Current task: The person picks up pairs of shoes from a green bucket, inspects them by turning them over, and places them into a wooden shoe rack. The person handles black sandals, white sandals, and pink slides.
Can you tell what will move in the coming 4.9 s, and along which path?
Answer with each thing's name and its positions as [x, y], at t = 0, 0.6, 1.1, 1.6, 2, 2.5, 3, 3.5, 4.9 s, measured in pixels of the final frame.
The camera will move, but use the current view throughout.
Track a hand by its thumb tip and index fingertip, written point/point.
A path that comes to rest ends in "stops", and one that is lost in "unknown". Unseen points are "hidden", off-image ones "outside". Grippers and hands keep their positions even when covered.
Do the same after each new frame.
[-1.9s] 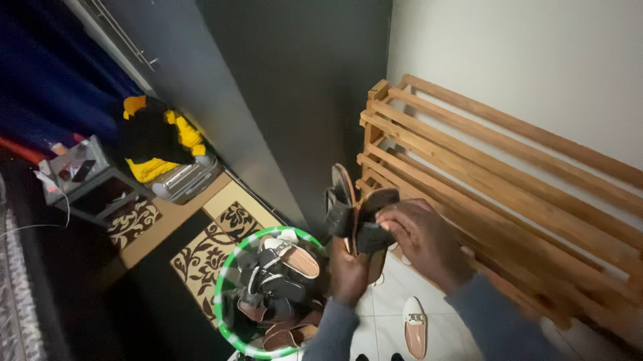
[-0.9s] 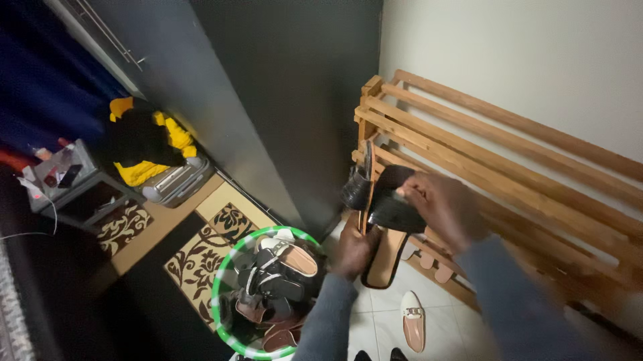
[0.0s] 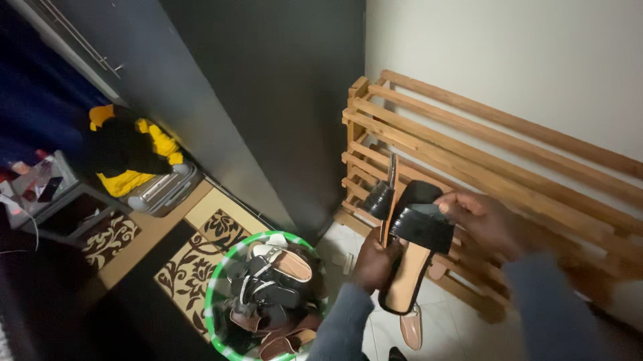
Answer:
black slide sandal with tan sole: [386, 203] [386, 200] [385, 196] [372, 194] [383, 198] [401, 210] [370, 201] [344, 225] [358, 228]
black slide sandal with tan sole: [415, 246] [415, 247] [413, 244] [411, 246] [412, 249] [419, 257] [415, 210] [394, 222] [404, 227]
left hand: [405, 239]/[399, 229] [410, 235]/[403, 226] [405, 231]/[398, 225] [400, 226]/[397, 220] [407, 231]/[403, 221] [408, 246]/[406, 223] [396, 221]/[398, 213] [370, 231]/[378, 227] [377, 242]/[385, 236]
right hand: [445, 207]/[438, 209] [420, 232]/[424, 217] [418, 240]/[420, 198] [425, 232]/[435, 177] [420, 240]/[427, 202] [433, 215]/[456, 229] [420, 209]/[420, 203] [410, 232]/[411, 221] [423, 235]/[426, 226]

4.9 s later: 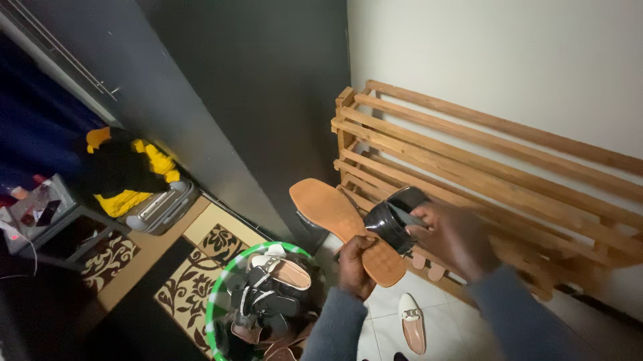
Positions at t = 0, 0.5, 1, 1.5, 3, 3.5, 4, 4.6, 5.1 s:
black slide sandal with tan sole: [348, 230] [350, 232] [350, 238] [358, 239] [349, 234] [329, 237] [330, 238] [330, 240] [328, 231]
black slide sandal with tan sole: [392, 225] [396, 227] [393, 222] [395, 223] [399, 218] [383, 218] [383, 220] [382, 223] [377, 218]
left hand: [367, 242]/[375, 236] [370, 237]/[379, 235] [366, 239]/[377, 236] [371, 243]/[384, 237] [359, 237]/[371, 225] [338, 234]/[347, 220] [339, 234]/[352, 226] [333, 234]/[342, 220] [334, 225]/[344, 212]
right hand: [410, 231]/[412, 223] [409, 229]/[405, 220] [402, 242]/[404, 224] [402, 231]/[406, 220] [410, 217]/[412, 218] [397, 239]/[397, 228] [391, 245]/[395, 233] [393, 249]/[395, 228] [394, 244]/[390, 216]

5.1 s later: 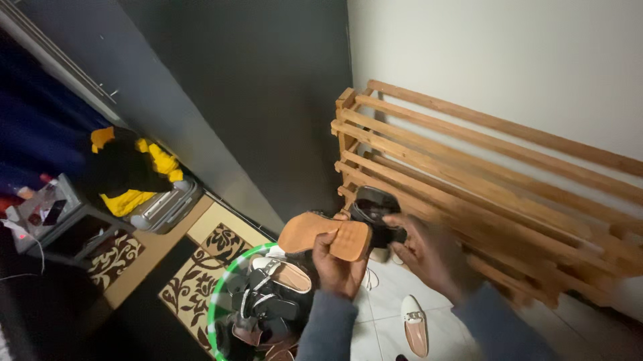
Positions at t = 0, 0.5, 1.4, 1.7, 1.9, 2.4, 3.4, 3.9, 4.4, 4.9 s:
black slide sandal with tan sole: [325, 236] [317, 237] [363, 224] [378, 208] [400, 208] [383, 242] [413, 244] [401, 262] [389, 249] [384, 244]
black slide sandal with tan sole: [376, 223] [377, 240] [398, 245] [384, 253] [373, 226] [382, 205] [396, 234] [388, 242] [380, 230] [382, 222]
left hand: [331, 231]/[341, 217] [324, 232]/[337, 222] [381, 259]/[386, 246] [400, 260]/[384, 235] [396, 243]/[388, 230] [377, 234]/[380, 226] [391, 238]/[399, 241] [379, 235]/[388, 244] [375, 236]/[379, 234] [375, 237]/[372, 235]
right hand: [393, 250]/[389, 221] [392, 260]/[395, 237] [405, 213]/[413, 190] [374, 234]/[378, 217] [401, 219]/[391, 213] [405, 215]/[408, 176] [427, 179]/[422, 188] [398, 191]/[395, 189] [387, 211]/[386, 203] [411, 182]/[414, 179]

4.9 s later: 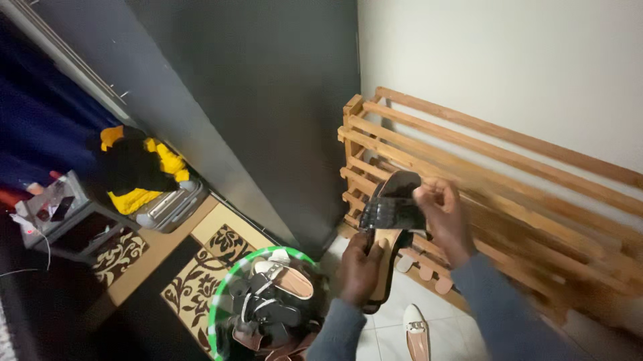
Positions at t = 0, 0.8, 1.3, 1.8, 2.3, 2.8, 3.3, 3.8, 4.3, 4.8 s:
black slide sandal with tan sole: [390, 253] [370, 232] [366, 223] [366, 224] [367, 222] [364, 223] [367, 230] [370, 241] [378, 256] [376, 236]
black slide sandal with tan sole: [388, 231] [414, 249] [414, 270] [401, 268] [392, 261] [389, 257] [422, 252] [414, 272] [420, 255] [395, 235]
left hand: [380, 246]/[377, 243] [367, 244]/[373, 235] [363, 242]/[364, 234] [358, 242]/[360, 235] [363, 242]/[371, 236] [362, 244]/[359, 223] [359, 245]/[364, 237] [373, 252]/[377, 239] [378, 263]/[365, 243] [369, 247]/[364, 233]
right hand: [419, 191]/[422, 188] [423, 206]/[410, 200] [398, 240]/[383, 224] [393, 239]/[381, 221] [399, 229]/[388, 222] [399, 224]/[388, 214] [434, 214]/[404, 203] [393, 245]/[390, 240] [414, 211]/[404, 216] [417, 189]/[407, 191]

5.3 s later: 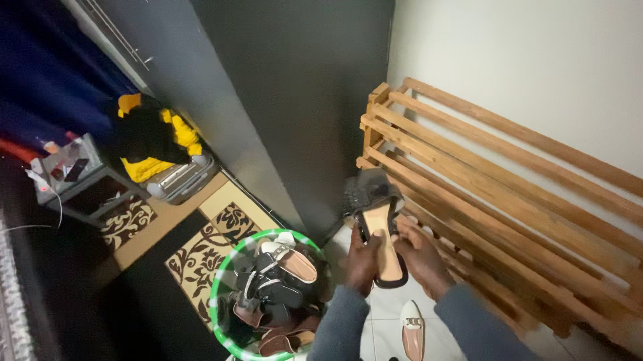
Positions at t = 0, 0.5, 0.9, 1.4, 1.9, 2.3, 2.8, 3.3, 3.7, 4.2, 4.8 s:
black slide sandal with tan sole: [380, 234] [382, 236] [378, 244] [368, 242] [345, 246] [330, 249] [317, 248] [296, 259] [277, 275] [276, 278] [272, 277]
black slide sandal with tan sole: [378, 225] [379, 230] [375, 237] [362, 236] [339, 242] [326, 244] [311, 244] [290, 256] [270, 272] [269, 276] [264, 273]
left hand: [379, 235]/[369, 222] [383, 249]/[383, 235] [382, 259]/[380, 247] [374, 266]/[376, 254] [349, 269]/[349, 259] [336, 269]/[336, 254] [321, 273]/[318, 258] [301, 283]/[298, 268] [287, 294]/[284, 285] [286, 293]/[282, 291] [283, 282]/[290, 273]
right hand: [395, 239]/[392, 231] [400, 241]/[400, 229] [395, 250]/[395, 240] [384, 255]/[384, 241] [360, 252]/[358, 241] [346, 257]/[346, 245] [333, 259]/[326, 244] [316, 273]/[313, 267] [298, 289]/[295, 283] [297, 299]/[295, 287] [319, 268]/[317, 268]

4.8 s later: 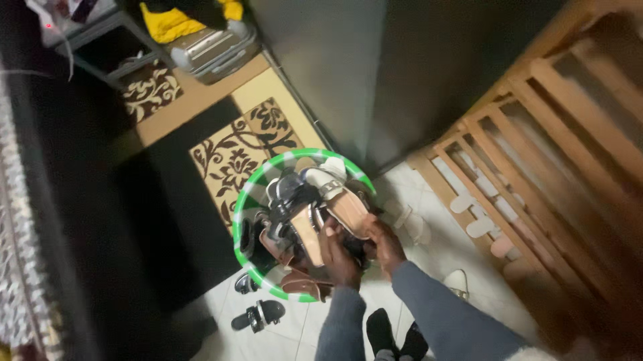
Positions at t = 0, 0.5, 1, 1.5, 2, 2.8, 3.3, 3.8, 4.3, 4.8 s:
white strappy sandal: [475, 193] [475, 193] [475, 193] [475, 193] [475, 193] [475, 193] [475, 204] [472, 201] [471, 227] [499, 265]
white strappy sandal: [493, 217] [493, 217] [493, 217] [493, 217] [493, 217] [493, 217] [484, 222] [495, 223] [475, 240] [507, 280]
left hand: [327, 233]/[334, 219] [373, 222]/[392, 217] [427, 200]/[442, 203] [439, 198]/[452, 202] [437, 206]/[448, 211] [431, 204]/[436, 208] [454, 221]/[453, 211] [451, 220]/[447, 216] [450, 233]/[450, 219] [470, 293]/[466, 276]
right hand: [372, 221]/[364, 217] [460, 223]/[447, 220] [501, 227]/[485, 219] [505, 224]/[490, 213] [499, 231]/[485, 223] [470, 237]/[465, 233] [446, 231]/[456, 227] [458, 228]/[467, 224] [446, 247]/[452, 242] [456, 300]/[461, 290]

